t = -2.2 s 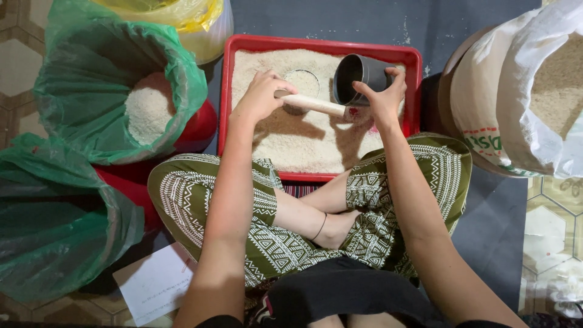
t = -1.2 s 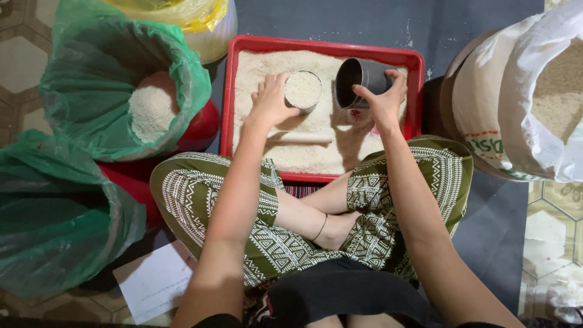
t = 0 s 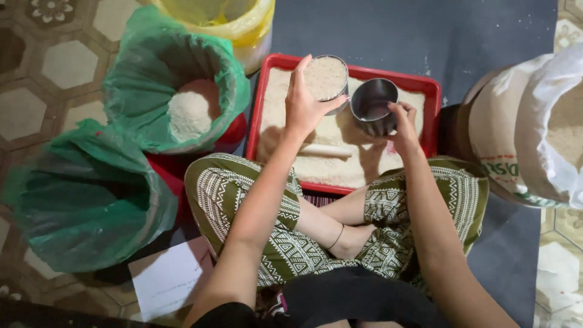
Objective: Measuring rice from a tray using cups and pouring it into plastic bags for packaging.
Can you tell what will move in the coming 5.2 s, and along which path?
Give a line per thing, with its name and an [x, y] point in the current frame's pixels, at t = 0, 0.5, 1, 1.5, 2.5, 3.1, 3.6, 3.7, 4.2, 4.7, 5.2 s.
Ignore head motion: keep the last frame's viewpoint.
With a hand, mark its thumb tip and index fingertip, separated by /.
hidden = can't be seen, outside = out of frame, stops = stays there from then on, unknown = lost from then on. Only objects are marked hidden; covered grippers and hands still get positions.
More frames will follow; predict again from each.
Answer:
shiny steel measuring cup: [327, 83] [259, 56] [188, 56] [177, 57] [183, 46] [179, 46] [179, 43] [176, 45] [175, 44] [175, 46] [175, 49]
left hand: [345, 99]/[309, 57] [285, 66]/[222, 40] [205, 56]/[147, 49] [174, 52]/[148, 44] [164, 57]/[161, 46] [162, 55]/[157, 42] [156, 57]/[176, 53] [160, 57]/[164, 40] [158, 58]/[166, 41] [155, 60]/[167, 43] [159, 67]/[166, 48]

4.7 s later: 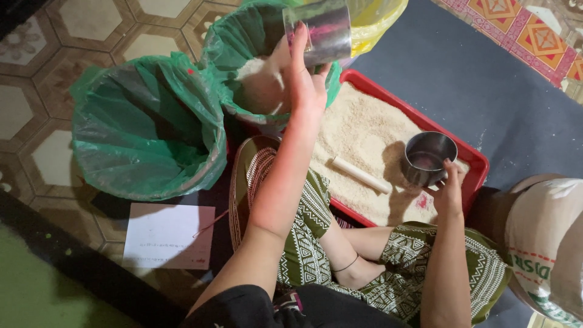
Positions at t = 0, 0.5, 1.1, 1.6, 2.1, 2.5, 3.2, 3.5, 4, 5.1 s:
shiny steel measuring cup: [319, 33] [321, 36] [305, 34] [295, 32] [292, 30] [283, 28] [321, 29] [406, 83] [363, 116] [356, 113]
dark gray metal cup: [428, 159] [429, 157] [429, 158] [430, 158] [429, 159] [428, 158] [420, 158] [434, 168] [450, 166] [431, 140]
left hand: [301, 36]/[304, 27] [306, 44]/[305, 31] [287, 41]/[297, 34] [274, 44]/[284, 29] [264, 43]/[281, 30] [257, 42]/[273, 35] [312, 38]/[289, 27] [402, 87]/[379, 59] [378, 124]/[352, 92] [370, 122]/[365, 118]
right hand: [446, 162]/[448, 162] [448, 162]/[447, 160] [448, 161]/[448, 159] [448, 162]/[448, 161] [447, 162]/[448, 163] [448, 162]/[449, 160] [438, 163]/[449, 163] [427, 167]/[467, 163] [422, 167]/[459, 160] [404, 141]/[436, 132]

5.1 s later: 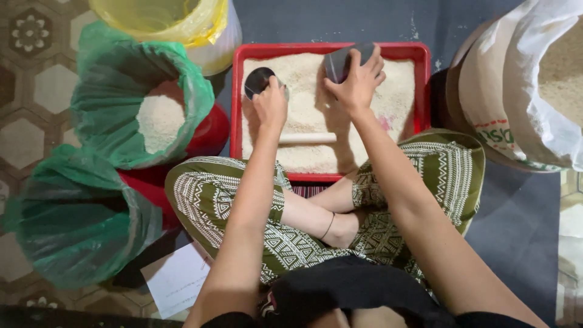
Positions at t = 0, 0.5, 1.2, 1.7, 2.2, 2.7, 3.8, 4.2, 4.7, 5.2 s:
shiny steel measuring cup: [264, 87] [265, 90] [277, 96] [300, 97] [307, 100] [316, 100] [313, 103] [310, 102] [312, 101] [314, 99]
dark gray metal cup: [351, 63] [338, 72] [345, 100] [351, 97] [363, 82] [362, 78] [341, 81] [336, 82] [330, 85] [386, 87]
left hand: [283, 85]/[276, 84] [286, 88]/[276, 87] [301, 96]/[289, 91] [293, 87]/[283, 86] [319, 112]/[320, 104] [321, 122]/[316, 85] [318, 117]/[312, 80] [323, 117]/[312, 87] [324, 115]/[315, 85] [326, 121]/[302, 72]
right hand: [326, 81]/[350, 52] [329, 104]/[322, 71] [318, 116]/[346, 85] [339, 96]/[367, 81] [357, 90]/[395, 61] [337, 96]/[377, 68] [318, 107]/[349, 79] [312, 112]/[342, 83] [316, 119]/[328, 94] [362, 109]/[389, 76]

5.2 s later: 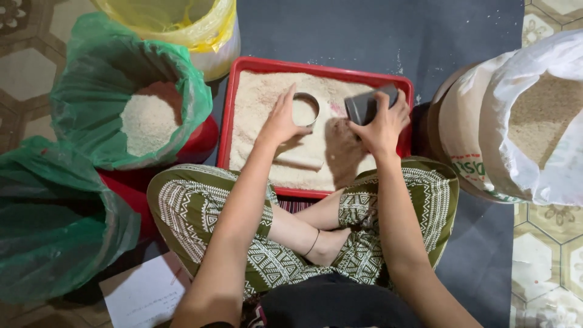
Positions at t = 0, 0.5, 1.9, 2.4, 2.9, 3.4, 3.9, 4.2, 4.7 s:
dark gray metal cup: [372, 106] [358, 129] [339, 131] [355, 109] [348, 94] [348, 93] [341, 91] [336, 93] [336, 95]
white leveling tube: [299, 162] [301, 158] [258, 111] [258, 111] [258, 111] [258, 111] [261, 108] [286, 83] [293, 96]
left hand: [314, 132]/[294, 85] [292, 147]/[295, 141] [317, 152]/[294, 131] [303, 126]/[281, 104] [289, 130]/[299, 95] [272, 117]/[266, 97] [263, 119]/[254, 116] [286, 97]/[280, 92] [297, 102]/[296, 87]
right hand: [349, 124]/[375, 95] [336, 147]/[358, 117] [316, 150]/[344, 118] [342, 121]/[379, 94] [328, 124]/[363, 92] [327, 123]/[362, 92] [321, 125]/[354, 98] [318, 127]/[349, 100] [321, 129]/[345, 108]

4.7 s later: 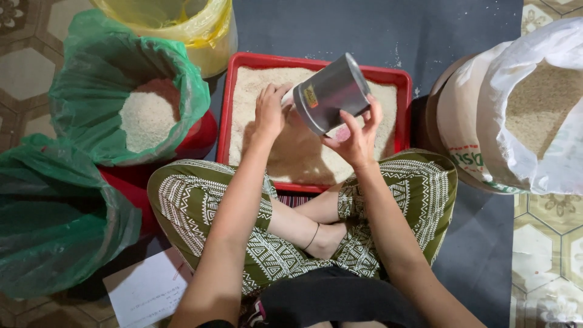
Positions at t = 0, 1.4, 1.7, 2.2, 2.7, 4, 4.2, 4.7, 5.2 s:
shiny steel measuring cup: hidden [305, 104] [302, 103] [301, 105] [221, 82] [87, 80] [77, 87] [84, 80] [72, 81]
dark gray metal cup: [332, 95] [391, 83] [389, 85] [393, 89] [382, 95] [352, 105] [354, 105] [362, 104] [363, 100]
white leveling tube: [288, 97] [308, 146] stops
left hand: [294, 102]/[292, 87] [308, 126]/[302, 114] [315, 126]/[299, 80] [318, 119]/[302, 81] [276, 72]/[212, 41] [117, 62]/[109, 52] [122, 59]/[96, 42] [107, 72]/[109, 79] [96, 73]/[100, 72]
right hand: [317, 130]/[341, 108] [386, 89]/[422, 90] [390, 84]/[416, 93] [394, 87]/[424, 94] [385, 99]/[409, 97] [356, 110]/[380, 91] [364, 105]/[375, 98] [372, 105]/[382, 96] [372, 103]/[382, 97]

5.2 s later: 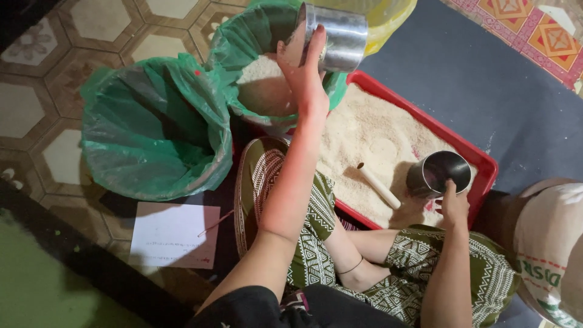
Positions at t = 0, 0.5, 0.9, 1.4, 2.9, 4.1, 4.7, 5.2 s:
shiny steel measuring cup: [333, 39] [327, 39] [326, 38] [324, 37] [321, 35] [313, 37] [311, 37] [306, 36]
left hand: [318, 40]/[286, 38] [311, 39]/[301, 27] [310, 37]/[303, 22] [306, 37]/[304, 35] [304, 38]/[304, 30] [293, 42]/[298, 33] [289, 43]/[299, 33] [284, 46]/[293, 37]

